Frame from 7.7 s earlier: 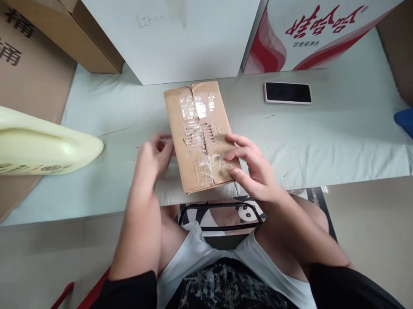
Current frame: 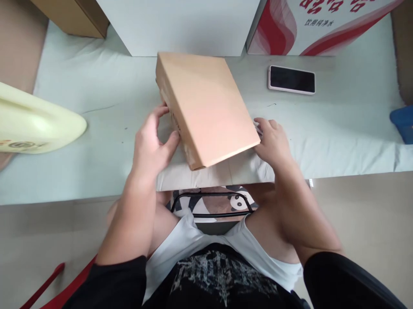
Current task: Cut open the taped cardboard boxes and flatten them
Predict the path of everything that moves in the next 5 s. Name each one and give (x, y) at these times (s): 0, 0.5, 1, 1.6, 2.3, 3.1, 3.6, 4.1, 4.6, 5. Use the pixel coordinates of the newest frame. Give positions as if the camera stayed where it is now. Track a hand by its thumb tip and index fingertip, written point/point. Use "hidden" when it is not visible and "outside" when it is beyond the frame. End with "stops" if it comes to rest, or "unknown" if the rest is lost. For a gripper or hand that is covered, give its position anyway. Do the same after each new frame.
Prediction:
small taped cardboard box: (205, 107) (220, 103) (232, 104) (218, 95) (222, 93) (203, 136) (192, 135) (212, 144) (195, 82) (228, 77)
white utility knife: (257, 129) hidden hidden hidden hidden hidden (257, 144) stops
left hand: (181, 131)/(174, 107) (166, 130)/(177, 103) (202, 164)/(179, 103) unknown

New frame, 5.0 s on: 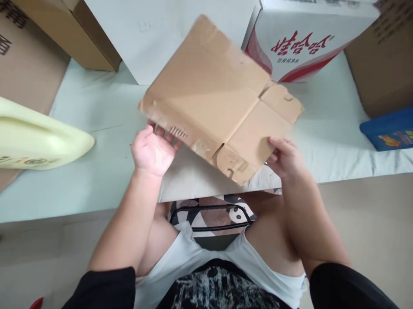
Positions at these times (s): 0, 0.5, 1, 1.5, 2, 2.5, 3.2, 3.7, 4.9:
small taped cardboard box: (219, 101) (405, 99) (342, 76) stops
narrow taped cardboard box: (79, 33) (79, 33) (79, 33) (79, 33) (79, 33) (101, 75) (149, 164) (166, 171) (182, 156)
left hand: (153, 126)/(156, 119) (176, 130)/(180, 130) (181, 128)/(186, 130) (148, 131)/(157, 132) (74, 131)/(94, 134) (72, 133)/(89, 140) (94, 125)/(96, 113) (132, 131)/(94, 96) (147, 137)/(152, 121)
right hand: (269, 137)/(272, 145) (403, 157)/outside (337, 111)/(339, 108) (269, 127)/(267, 119) (125, 89)/(108, 89) unknown

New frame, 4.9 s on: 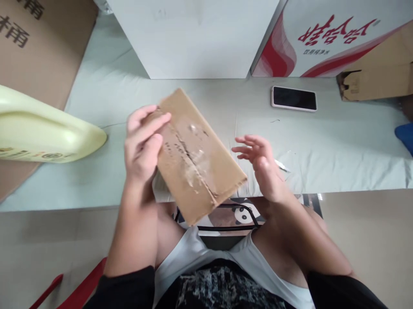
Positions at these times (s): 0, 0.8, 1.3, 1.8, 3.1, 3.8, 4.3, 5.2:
narrow taped cardboard box: (194, 156) (238, 137) (228, 134) (223, 134) (234, 157) (230, 157) (231, 156) (231, 151)
white utility knife: (281, 166) (281, 166) (281, 166) (259, 152) (333, 189) (287, 203) (316, 227) (321, 244)
right hand: (258, 162)/(242, 141) (272, 168)/(276, 118) (249, 158)/(241, 139) (261, 155)/(255, 149) (304, 178)/(274, 161) (249, 174)/(247, 170) (257, 188)/(254, 189) (263, 201)/(262, 204)

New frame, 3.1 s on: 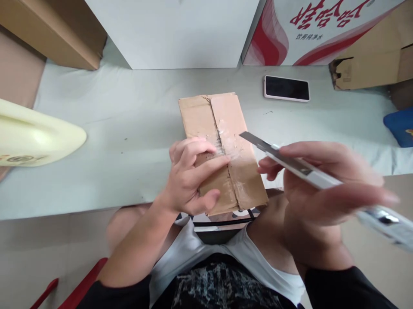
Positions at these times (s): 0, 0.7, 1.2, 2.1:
white utility knife: (326, 183) (278, 200) (308, 223) (313, 241)
left hand: (219, 194)/(234, 160) (216, 190)/(226, 163) (215, 189)/(223, 165) (211, 180)/(221, 162)
right hand: (296, 174)/(264, 156) (238, 171)/(237, 167) (247, 186)/(244, 186) (254, 199)/(253, 202)

